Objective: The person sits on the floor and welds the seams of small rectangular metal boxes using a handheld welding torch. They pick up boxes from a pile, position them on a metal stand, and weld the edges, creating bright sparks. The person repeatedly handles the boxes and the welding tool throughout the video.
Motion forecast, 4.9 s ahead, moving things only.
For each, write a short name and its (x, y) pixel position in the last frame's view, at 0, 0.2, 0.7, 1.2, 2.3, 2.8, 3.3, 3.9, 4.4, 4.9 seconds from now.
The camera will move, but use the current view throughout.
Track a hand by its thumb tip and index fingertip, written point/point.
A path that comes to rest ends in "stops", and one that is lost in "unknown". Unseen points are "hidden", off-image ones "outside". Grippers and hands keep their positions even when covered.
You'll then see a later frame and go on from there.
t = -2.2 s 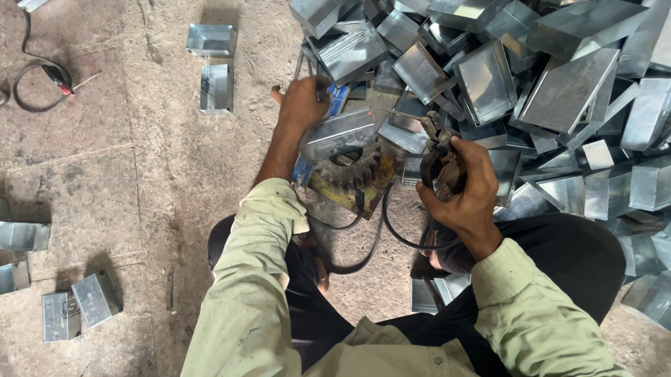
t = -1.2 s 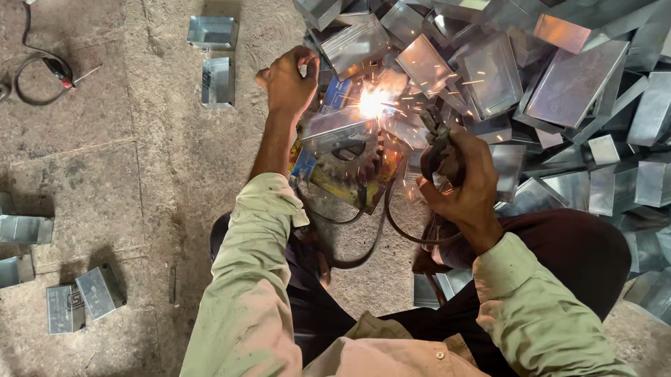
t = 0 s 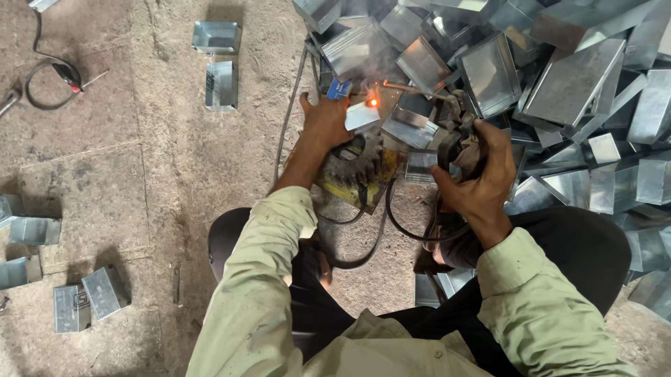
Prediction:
welding electrode holder: (459, 141) (462, 143) (461, 146) (446, 153) (440, 150) (441, 154) (462, 144) (454, 154) (446, 157) (443, 165)
small rectangular metal box: (354, 117) (344, 128) (351, 138) (338, 114) (335, 111) (333, 114) (332, 111) (356, 126) (339, 133) (335, 132)
left hand: (350, 137)/(346, 108) (356, 150)/(358, 141) (332, 121)/(334, 121) (335, 129)/(333, 107) (336, 131)/(330, 108) (336, 127)/(330, 109) (334, 103)/(323, 108) (342, 120)/(352, 116) (328, 118)/(337, 113) (308, 81)/(312, 64)
right hand: (436, 163)/(478, 122) (438, 163)/(480, 122) (436, 167)/(479, 124) (425, 176)/(458, 132) (422, 177)/(448, 135) (424, 176)/(452, 134) (438, 166)/(480, 125) (430, 174)/(470, 132) (426, 183)/(460, 138) (425, 190)/(453, 143)

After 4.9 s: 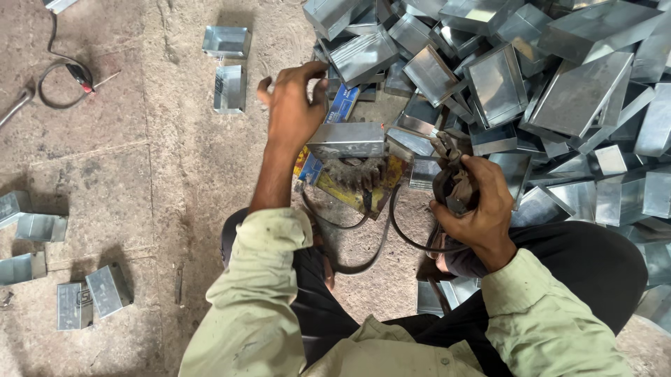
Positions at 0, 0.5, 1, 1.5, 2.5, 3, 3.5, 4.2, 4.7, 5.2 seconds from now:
welding electrode holder: (454, 176) (453, 172) (451, 170) (470, 171) (515, 158) (539, 150) (609, 141) (639, 125) (616, 132) (578, 144)
small rectangular metal box: (347, 140) (347, 140) (347, 140) (347, 140) (219, 156) (95, 240) stops
small rectangular metal box: (497, 85) (497, 85) (497, 85) (497, 85) (497, 85) (497, 85) (497, 85) (497, 85) (523, 81) (391, 154)
left hand: (321, 87)/(326, 71) (314, 89)/(316, 74) (316, 89)/(321, 78) (317, 90)/(311, 65) (238, 136)/(214, 111) (355, 162)/(354, 138) (414, 161)/(425, 123) (462, 111)/(463, 106) (464, 122)/(469, 122) (368, 165)/(368, 129)
right hand: (434, 200)/(465, 155) (434, 197)/(466, 154) (434, 196)/(461, 155) (444, 193)/(485, 154) unknown

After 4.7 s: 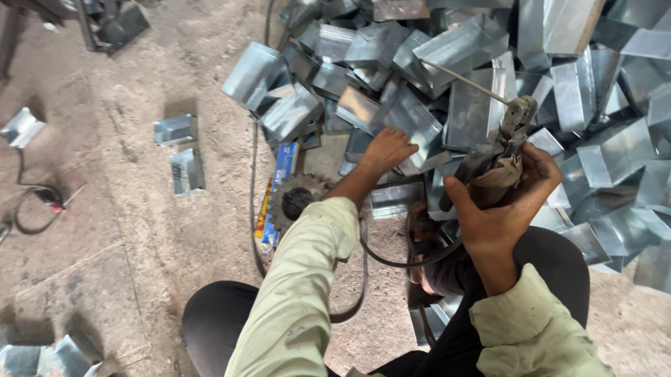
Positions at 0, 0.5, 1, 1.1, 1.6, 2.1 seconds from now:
welding electrode holder: (496, 162) (466, 180) (394, 212) (386, 217) (363, 219) (371, 219)
small rectangular metal box: (408, 124) (302, 213) (298, 204) (297, 202) (283, 206) (283, 206)
left hand: (403, 149)/(408, 148) (309, 221)/(299, 187) (300, 208)/(294, 178) (299, 209)/(291, 176) (260, 173)/(241, 149) (239, 165)/(226, 151)
right hand: (448, 178)/(527, 153) (430, 201)/(490, 168) (378, 235)/(406, 190) (374, 240)/(395, 195) (356, 245)/(364, 202) (365, 245)/(376, 203)

